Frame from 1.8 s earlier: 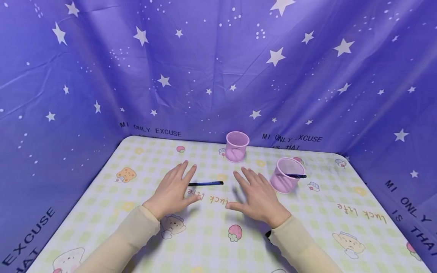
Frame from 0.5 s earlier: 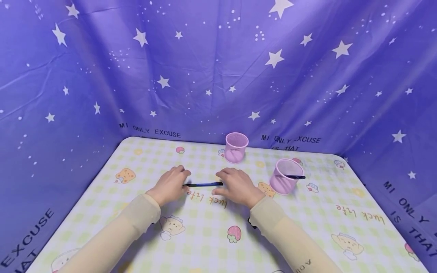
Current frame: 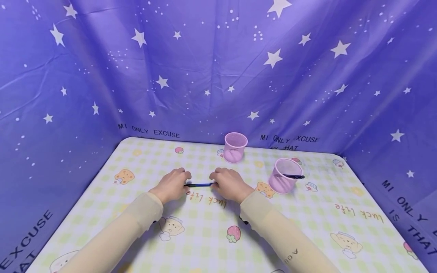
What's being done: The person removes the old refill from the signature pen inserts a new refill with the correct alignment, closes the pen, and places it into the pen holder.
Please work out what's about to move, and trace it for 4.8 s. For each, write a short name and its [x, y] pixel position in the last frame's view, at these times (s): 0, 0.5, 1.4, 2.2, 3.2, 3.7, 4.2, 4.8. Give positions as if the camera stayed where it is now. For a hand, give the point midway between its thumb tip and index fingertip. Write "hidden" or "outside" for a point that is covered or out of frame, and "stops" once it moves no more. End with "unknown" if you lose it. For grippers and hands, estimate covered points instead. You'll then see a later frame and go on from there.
dark pen front section with refill: [191, 185] [191, 185] [191, 187] [194, 185] [200, 183] [203, 185] stops
blue pen barrel: [207, 184] [204, 185] [203, 186] [205, 185] [210, 184] [214, 185] stops
left hand: [195, 184] [195, 186] [193, 189] [195, 187] [203, 186] [207, 185] stops
right hand: [217, 184] [213, 186] [213, 187] [214, 187] [219, 187] [223, 187] [226, 187] [226, 185]

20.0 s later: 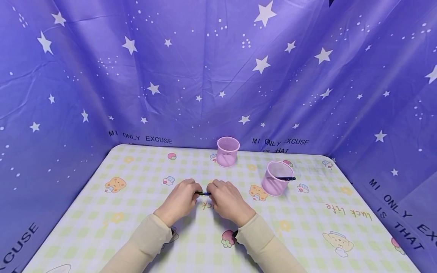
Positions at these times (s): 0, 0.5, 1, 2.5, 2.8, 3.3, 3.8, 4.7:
blue pen barrel: [208, 194] [209, 195] [209, 193] [209, 192] [211, 192] [212, 191] [213, 190] [216, 189]
left hand: [205, 196] [204, 196] [204, 195] [203, 194] [202, 194] [200, 194] [198, 192] [196, 191]

